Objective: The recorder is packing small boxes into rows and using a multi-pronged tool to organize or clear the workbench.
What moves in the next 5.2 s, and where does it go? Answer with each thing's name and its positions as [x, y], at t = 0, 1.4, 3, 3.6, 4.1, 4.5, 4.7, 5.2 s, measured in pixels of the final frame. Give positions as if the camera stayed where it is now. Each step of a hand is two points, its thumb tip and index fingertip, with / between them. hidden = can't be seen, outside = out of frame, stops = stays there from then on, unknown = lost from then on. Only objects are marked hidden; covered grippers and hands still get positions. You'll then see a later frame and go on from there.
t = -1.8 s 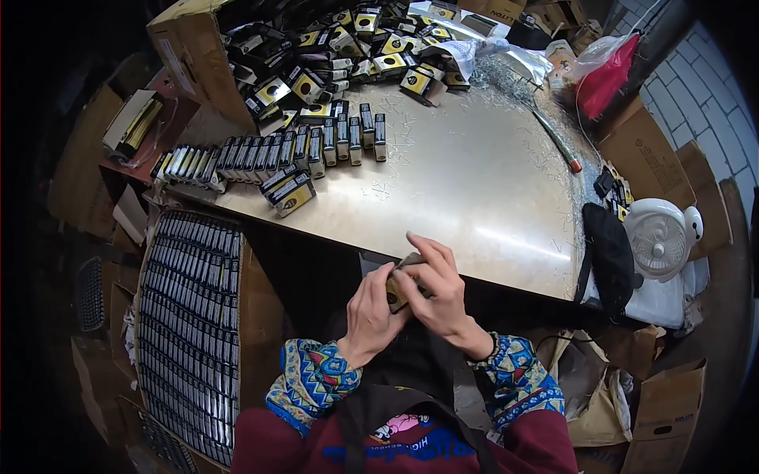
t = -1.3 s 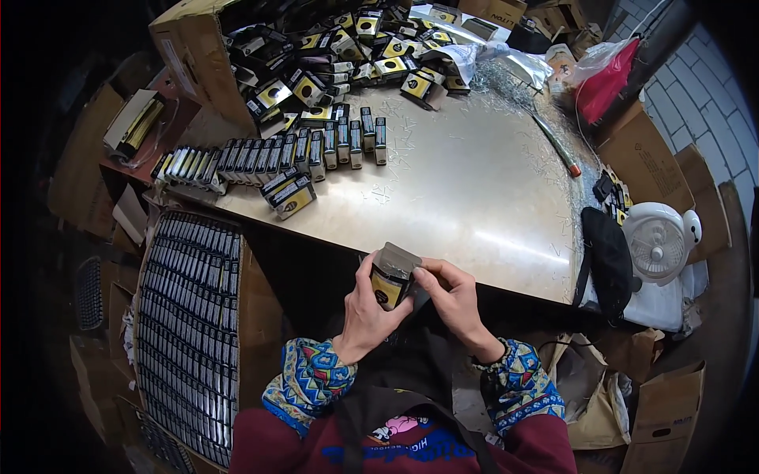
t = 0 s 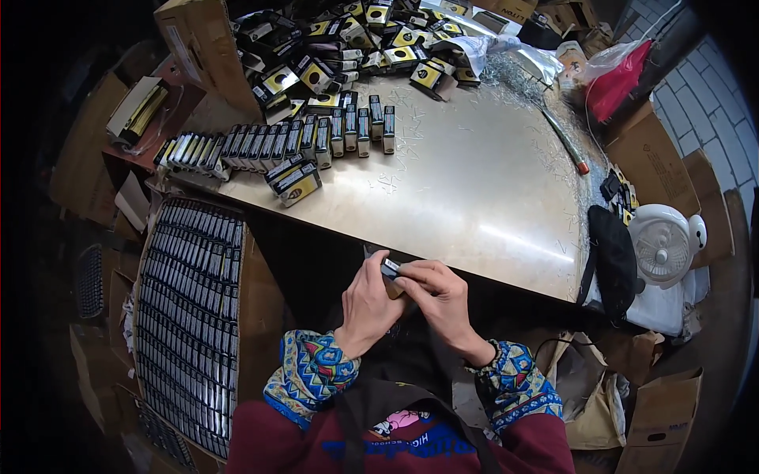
small black and yellow box: [391, 277] [430, 209] [321, 187] stops
small black and yellow box: [428, 77] [428, 77] [429, 90] [330, 251] [379, 338] [382, 328] [380, 322] [374, 306]
handful of loose metal pins: hidden hidden [514, 141] [449, 207] [394, 246] [384, 319] [383, 314] [379, 299]
left hand: [406, 287]/[382, 252] [392, 255]/[381, 229] [405, 97]/[415, 78] [314, 234]/[324, 224] [379, 325]/[381, 315] [392, 338]/[378, 313] [387, 338]/[370, 312] [393, 320]/[365, 282]
right hand: [403, 282]/[402, 271] [440, 225]/[437, 212] [508, 140]/[518, 131] [452, 188]/[460, 164] [385, 270]/[397, 235] [415, 292]/[397, 280] [388, 334]/[373, 315] [391, 304]/[397, 277]

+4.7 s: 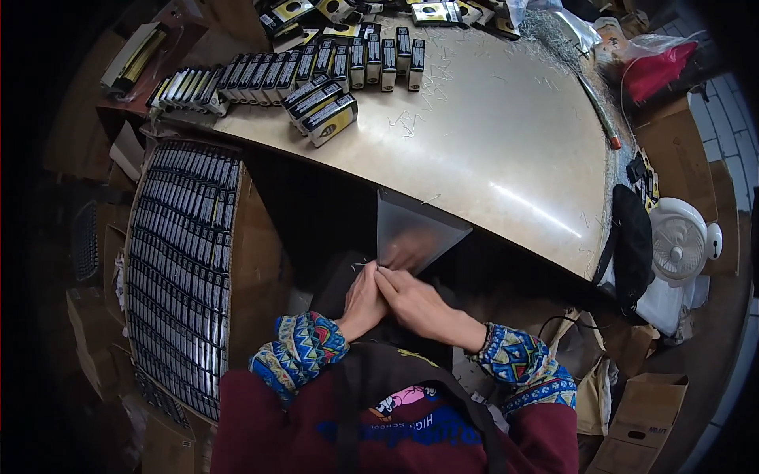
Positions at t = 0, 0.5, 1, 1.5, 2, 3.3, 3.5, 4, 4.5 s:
small black and yellow box: [387, 278] [385, 260] [399, 246] [394, 247] [396, 250] [352, 124] stops
small black and yellow box: hidden hidden hidden hidden hidden hidden hidden outside [448, 116]
handful of loose metal pins: [390, 268] [389, 252] hidden hidden hidden hidden hidden hidden hidden
handful of loose metal pins: hidden hidden hidden hidden hidden [469, 59] [438, 68] [426, 75] [473, 147]
left hand: [392, 293]/[375, 264] [402, 276]/[376, 232] [410, 259]/[389, 225] [413, 258]/[380, 219] [403, 256]/[390, 228] [418, 35]/[421, 14] [425, 21]/[424, 2] outside [443, 129]/[438, 117]
right hand: [395, 291]/[380, 269] [404, 259]/[413, 229] [403, 260]/[408, 236] [410, 260]/[406, 239] [410, 255]/[411, 237] [460, 54]/[467, 42] [437, 53]/[440, 40] [424, 71]/[414, 55] [480, 143]/[477, 119]

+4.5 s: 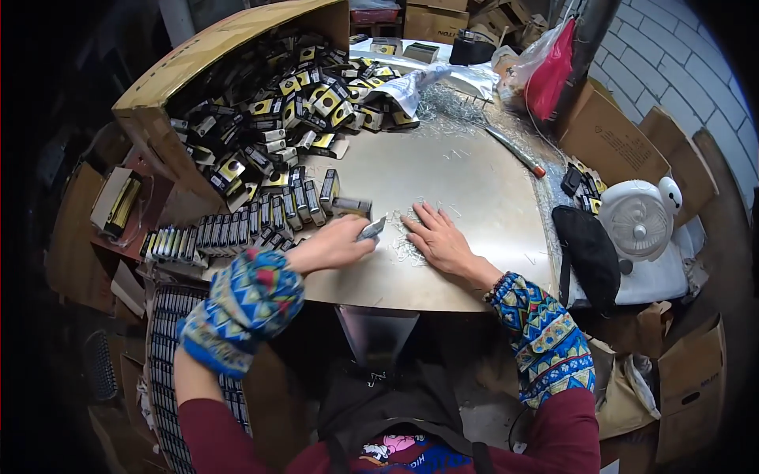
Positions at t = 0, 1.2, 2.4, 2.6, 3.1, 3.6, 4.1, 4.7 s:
small black and yellow box: [370, 230] [374, 387] [361, 365] [357, 354] [357, 351] [363, 347] [333, 273] [315, 259]
small black and yellow box: [351, 210] [351, 210] [351, 210] [351, 210] [351, 210] [351, 210] [351, 210] [336, 187]
handful of loose metal pins: [406, 243] [346, 307] [356, 342] [358, 348] hidden hidden hidden hidden
left hand: [368, 243]/[365, 232] [373, 374]/[371, 368] [378, 370]/[336, 337] [379, 364]/[329, 330] [376, 356]/[349, 334] [380, 353]/[352, 332] [345, 294]/[325, 263] [325, 271]/[285, 242]
right hand: [409, 238]/[402, 218] [348, 319]/[343, 291] [360, 360]/[358, 327] [372, 352]/[372, 334] [370, 353]/[364, 340] [371, 345]/[367, 334] [372, 256]/[374, 237] [329, 211]/[343, 148]

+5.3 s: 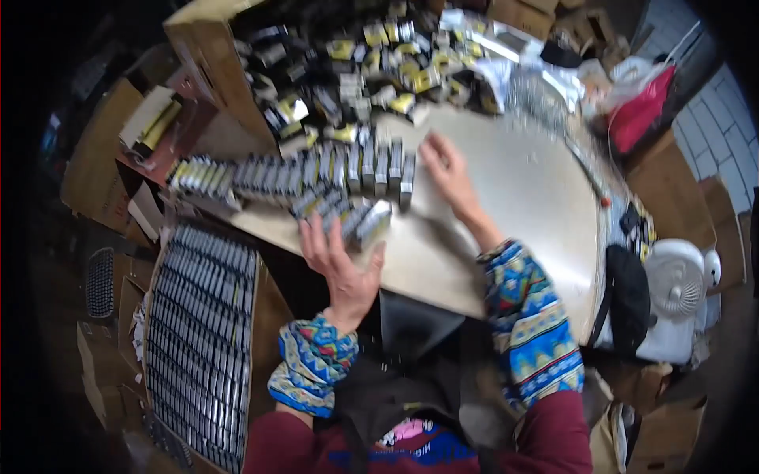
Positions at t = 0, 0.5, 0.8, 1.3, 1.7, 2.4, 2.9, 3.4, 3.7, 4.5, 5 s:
pronged hand rake with red-tipped handle: [586, 172] [586, 172] [586, 172] [586, 172] [586, 172] [580, 169] [594, 179] [616, 175] [625, 189] [619, 191] [656, 142]
crumpled white printed sheet: [498, 78] [498, 78] [498, 78] [498, 78] [498, 78] [516, 86] [486, 86] [481, 98] [504, 150] [570, 59] [560, 23]
tangled clump of metal pins: [537, 107] [537, 107] [537, 107] [537, 107] [537, 107] [534, 117] [510, 138] [540, 138] [568, 169] [601, 108] [596, 81]
left hand: [375, 245]/[339, 216] [411, 381]/[411, 363] [401, 355]/[390, 354] [391, 346]/[401, 354] [423, 232]/[421, 227] [506, 88]/[502, 68] [476, 79]/[472, 70] [495, 92]/[485, 106] [512, 132]/[510, 112] [550, 72]/[561, 65] [508, 23]/[521, 15]
right hand: [418, 151]/[426, 133] [445, 346]/[454, 332] [463, 341]/[463, 334] [446, 376]/[440, 370] [528, 209]/[530, 193] [593, 211]/[591, 182] [627, 206]/[622, 190] [676, 171]/[662, 176] [644, 140]/[641, 158] [677, 161]/[664, 174] [743, 173]/[717, 180]

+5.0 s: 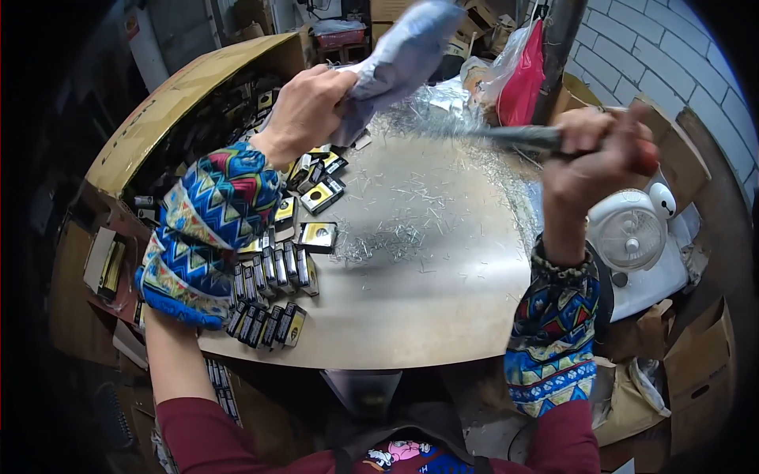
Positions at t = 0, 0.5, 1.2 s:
pronged hand rake with red-tipped handle: [522, 139] [515, 124] [515, 126]
tangled clump of metal pins: [427, 116] [408, 126] [428, 106]
left hand: [342, 94]/[349, 79] [337, 102]/[350, 84] [357, 88]/[368, 72]
right hand: [645, 110]/[610, 140] [604, 70]/[581, 93] [612, 83]/[584, 105]

